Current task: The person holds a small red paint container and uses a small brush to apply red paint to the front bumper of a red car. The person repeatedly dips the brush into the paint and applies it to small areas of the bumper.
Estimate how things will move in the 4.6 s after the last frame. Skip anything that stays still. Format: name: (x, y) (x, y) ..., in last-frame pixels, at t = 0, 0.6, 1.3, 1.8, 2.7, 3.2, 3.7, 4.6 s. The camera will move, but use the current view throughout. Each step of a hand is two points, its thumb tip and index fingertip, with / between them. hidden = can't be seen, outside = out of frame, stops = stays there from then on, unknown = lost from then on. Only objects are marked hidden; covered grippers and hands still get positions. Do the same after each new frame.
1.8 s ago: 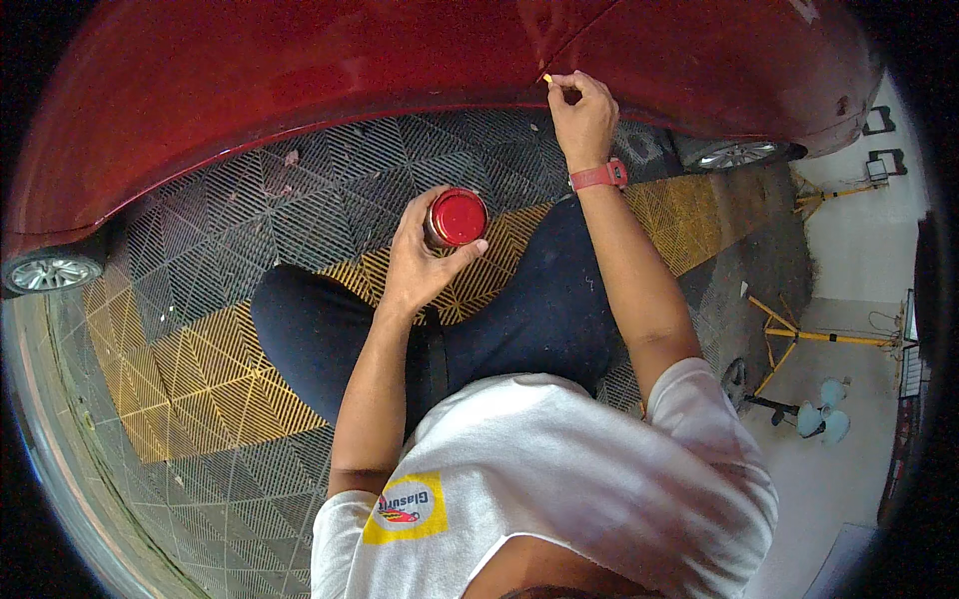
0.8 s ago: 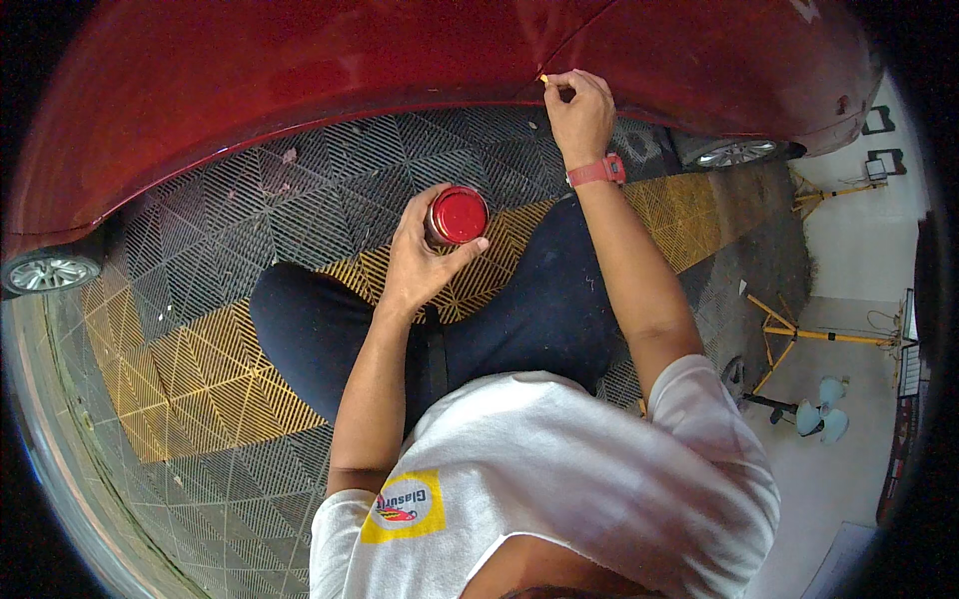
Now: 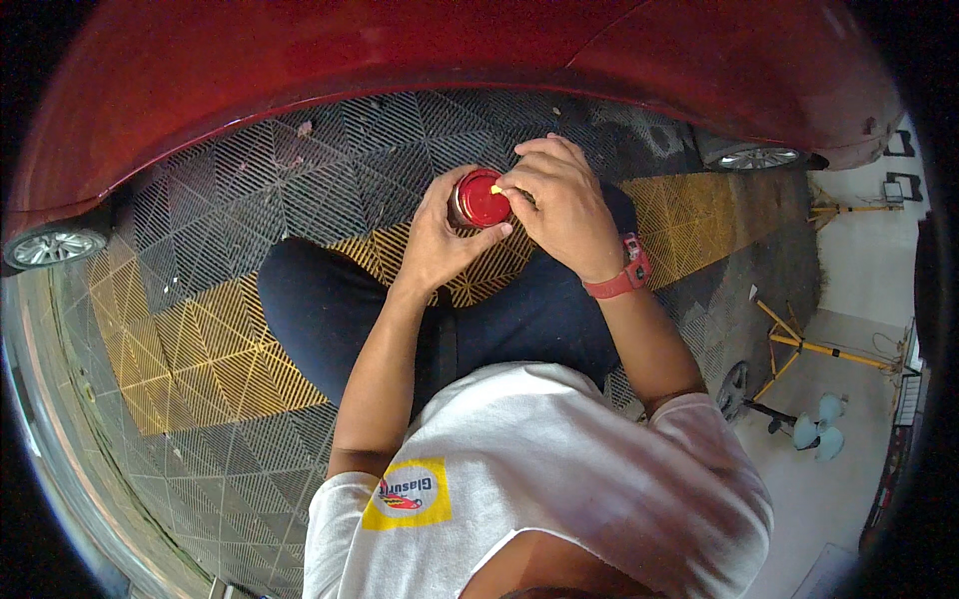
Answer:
small yellow-handled touch-up brush: (496, 189) (568, 89) (575, 60) (570, 68) stops
right hand: (511, 193)/(507, 183) (575, 96)/(580, 90) (577, 69)/(583, 65) (573, 74)/(577, 74) stops

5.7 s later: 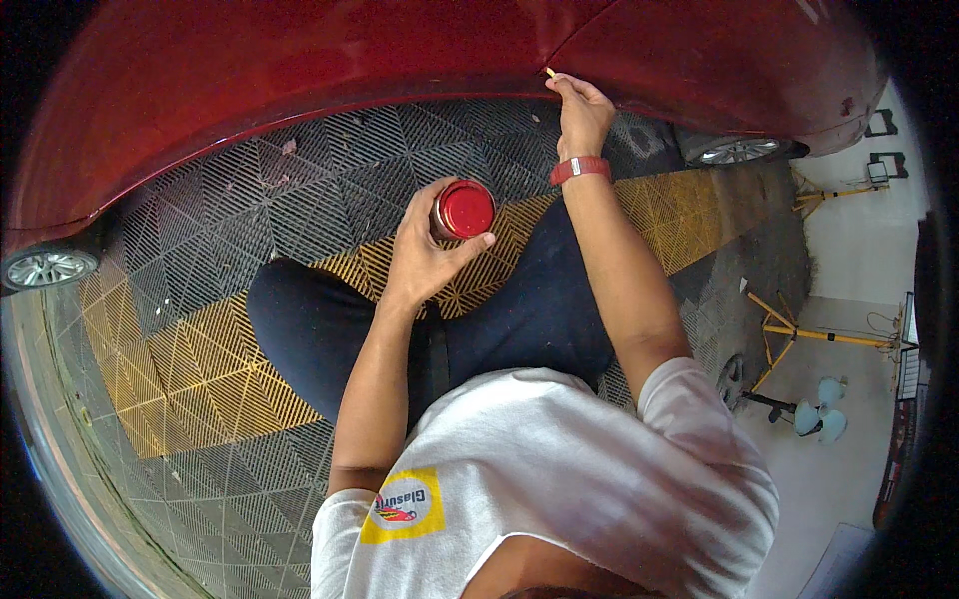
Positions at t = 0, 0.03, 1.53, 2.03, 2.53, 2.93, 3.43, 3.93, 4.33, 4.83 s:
small yellow-handled touch-up brush: (551, 73) (553, 73) (544, 72) (546, 69) (546, 76) (545, 73) (545, 75) (549, 78) (542, 79) (516, 117)
right hand: (555, 76)/(554, 74) (556, 77)/(556, 74) (545, 80)/(550, 78) (547, 76)/(552, 74) (546, 80)/(550, 78) (545, 79)/(550, 77) (546, 80)/(550, 79) (549, 82)/(552, 82) (543, 85)/(546, 83) (523, 121)/(525, 87)

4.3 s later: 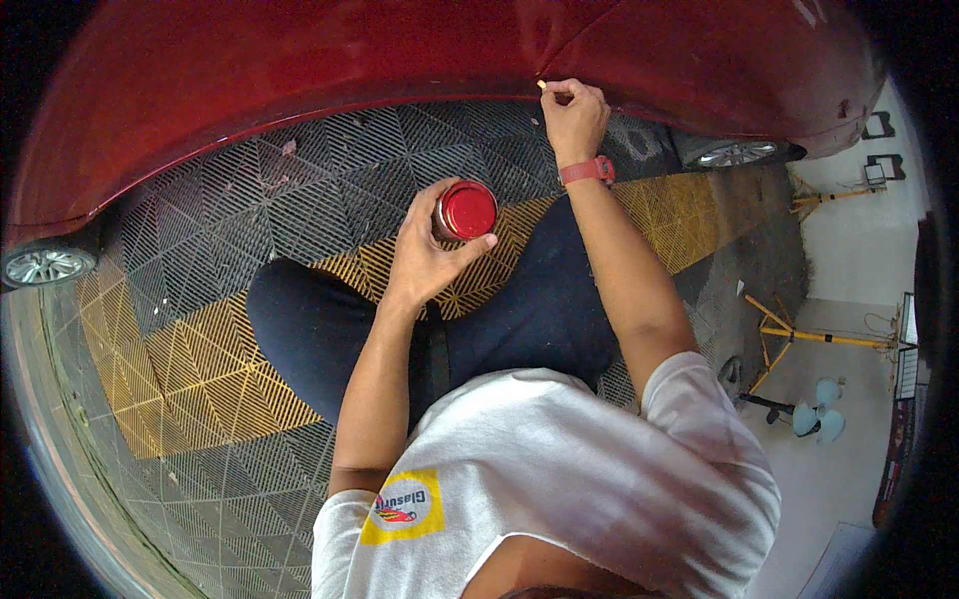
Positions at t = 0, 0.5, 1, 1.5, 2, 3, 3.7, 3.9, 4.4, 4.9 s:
small yellow-handled touch-up brush: (542, 85) (516, 124) hidden hidden hidden (529, 89) (530, 86) (529, 87) (529, 88) (520, 130)
right hand: (543, 91)/(546, 90) (522, 128)/(525, 94) (555, 120)/(526, 86) (563, 107)/(532, 81) (535, 119)/(520, 102) (530, 96)/(536, 94) (533, 92)/(537, 91) (532, 93)/(537, 91) (530, 93)/(535, 91) (522, 140)/(528, 140)

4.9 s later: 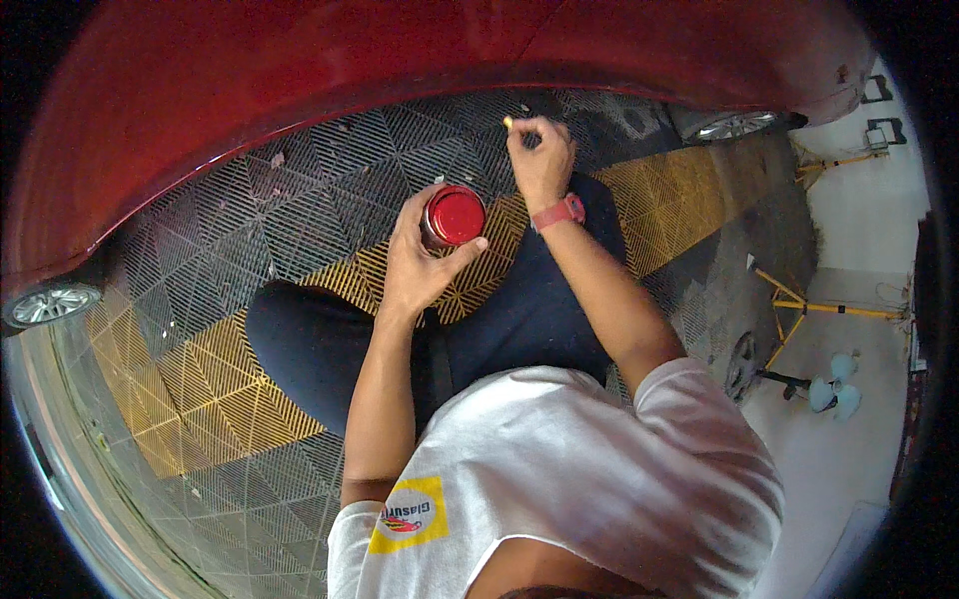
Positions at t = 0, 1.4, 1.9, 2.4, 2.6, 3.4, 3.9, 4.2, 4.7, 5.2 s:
small paint jar with red lid: (454, 217) (440, 225) (718, 342) hidden hidden hidden hidden hidden hidden hidden
left hand: (484, 243)/(441, 187) (479, 239)/(417, 194) (793, 383)/(614, 203) unknown
right hand: (511, 131)/(517, 130) (465, 214)/(465, 211) (551, 275)/(553, 272) (695, 199)/(700, 195) (735, 302)/(739, 304) (283, 499)/(284, 492) (103, 421)/(106, 417) unknown

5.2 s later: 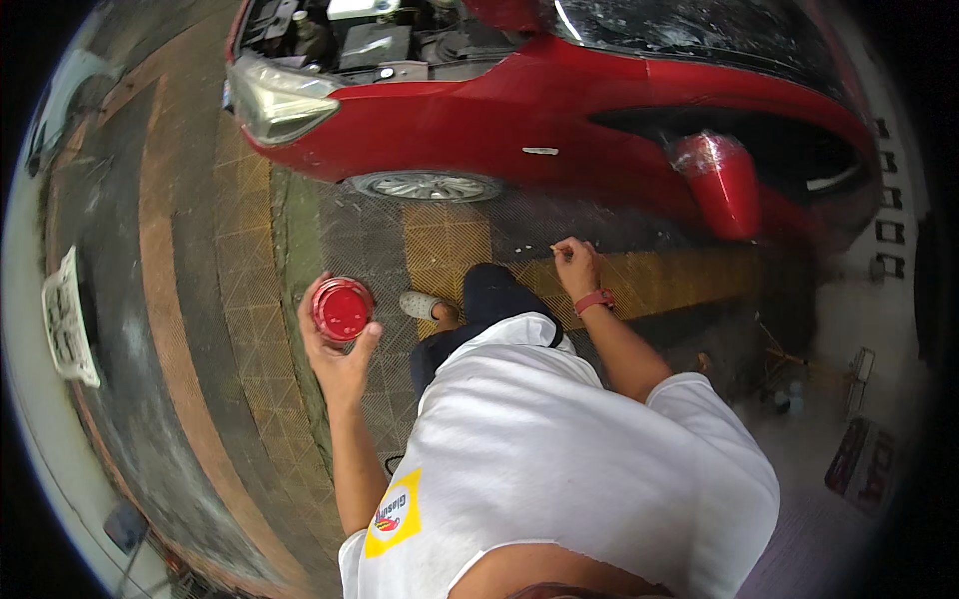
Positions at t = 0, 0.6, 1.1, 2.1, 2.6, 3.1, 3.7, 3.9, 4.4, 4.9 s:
small paint jar with red lid: (342, 308) (314, 241) (271, 243) (209, 269) (233, 248) (191, 253) (272, 222) (296, 217) (312, 216) (311, 212)
small yellow-handled touch-up brush: (553, 247) (533, 230) (504, 208) (182, 258) (175, 251) (169, 245) (293, 189) (325, 176) (326, 163) (328, 162)
left hand: (382, 321)/(320, 281) (349, 244)/(294, 223) (303, 244)/(256, 222) (227, 278)/(201, 247) (245, 272)/(237, 222) (195, 282)/(195, 228) (275, 241)/(277, 203) (301, 233)/(300, 201) (316, 230)/(314, 204) (316, 224)/(314, 200)
right hand: (558, 252)/(560, 248) (536, 232)/(538, 230) (505, 209)/(507, 207) (194, 252)/(183, 249) (206, 242)/(202, 233) (174, 251)/(170, 243) (296, 196)/(291, 190) (329, 184)/(325, 178) (331, 171)/(328, 166) (331, 170)/(330, 166)

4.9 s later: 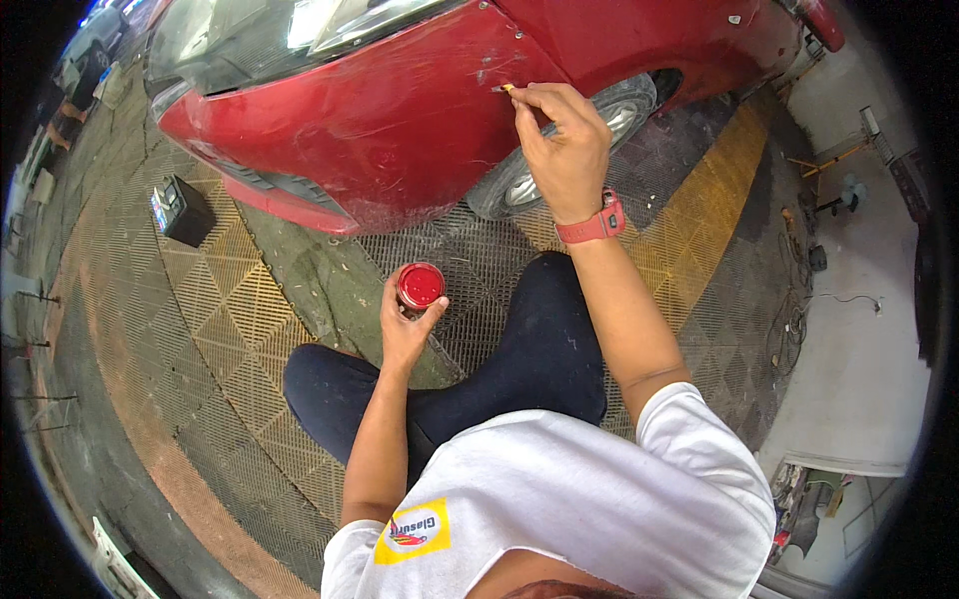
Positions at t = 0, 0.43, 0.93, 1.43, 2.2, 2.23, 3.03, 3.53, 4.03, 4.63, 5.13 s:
small yellow-handled touch-up brush: (508, 88) (513, 89) (507, 89) (499, 93) (507, 98) (505, 98) (438, 284) (433, 288) (500, 105) (488, 72) (484, 77)
right hand: (520, 106)/(518, 93) (525, 107)/(523, 93) (518, 104)/(515, 90) (509, 108)/(505, 96) (514, 113)/(514, 106) (513, 113)/(512, 105) (448, 283)/(445, 279) (443, 295)/(439, 288) (517, 120)/(512, 108) (506, 86)/(492, 72) (505, 89)/(493, 77)

